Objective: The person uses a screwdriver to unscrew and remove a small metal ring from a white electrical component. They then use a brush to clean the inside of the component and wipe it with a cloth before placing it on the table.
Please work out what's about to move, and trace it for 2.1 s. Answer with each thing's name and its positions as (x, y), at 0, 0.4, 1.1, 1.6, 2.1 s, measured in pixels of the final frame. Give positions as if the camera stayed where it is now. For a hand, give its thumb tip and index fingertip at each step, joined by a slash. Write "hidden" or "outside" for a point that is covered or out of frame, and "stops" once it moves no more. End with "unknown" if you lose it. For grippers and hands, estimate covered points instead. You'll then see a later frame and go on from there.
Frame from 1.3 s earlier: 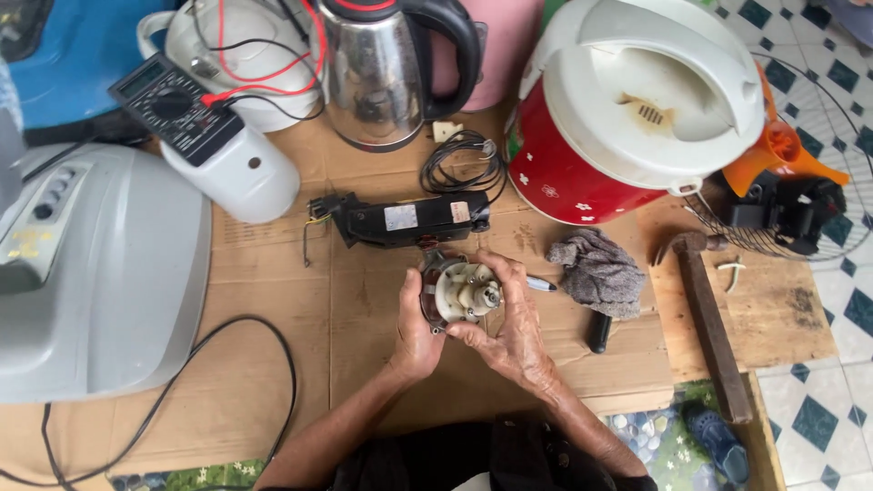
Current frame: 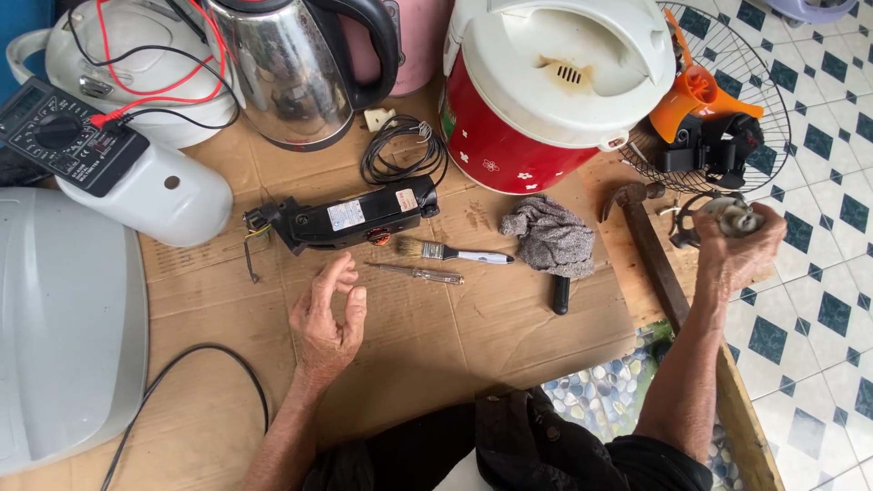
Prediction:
small motor with white plastic gear housing: (727, 221) (738, 221) (715, 151) (711, 149) (699, 160)
orange plastic fan blade: (697, 89) (697, 89) (697, 89) (697, 89) (725, 82)
right hand: (701, 220)/(752, 207) (719, 219)/(763, 200) (695, 154)/(730, 147) (670, 136)/(676, 104) (737, 91)/(733, 86)

